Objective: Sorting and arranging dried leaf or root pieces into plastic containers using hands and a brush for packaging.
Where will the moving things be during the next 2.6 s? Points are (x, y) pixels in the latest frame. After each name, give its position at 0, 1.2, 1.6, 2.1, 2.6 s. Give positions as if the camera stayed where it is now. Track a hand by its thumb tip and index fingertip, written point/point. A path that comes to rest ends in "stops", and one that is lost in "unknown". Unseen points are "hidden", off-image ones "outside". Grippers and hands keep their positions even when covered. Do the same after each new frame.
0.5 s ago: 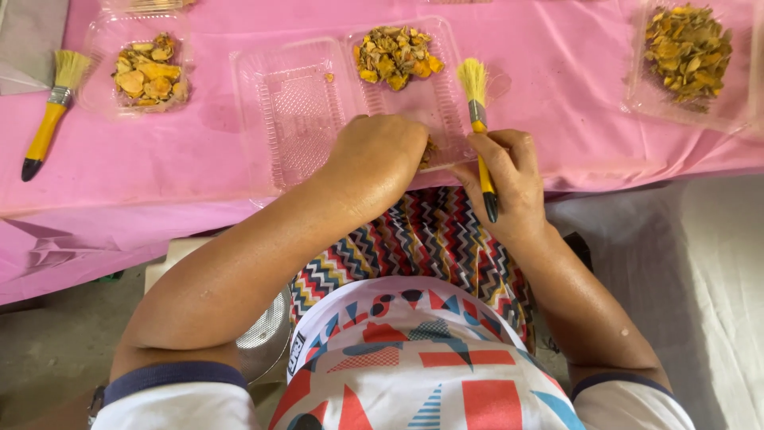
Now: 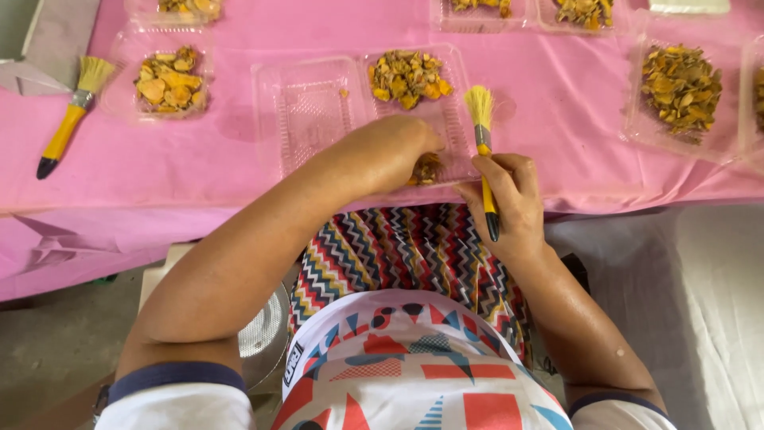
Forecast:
left hand: (420, 170)/(431, 181) (417, 170)/(412, 177) (407, 174)/(404, 176) (428, 166)/(444, 162) (417, 176)/(419, 181)

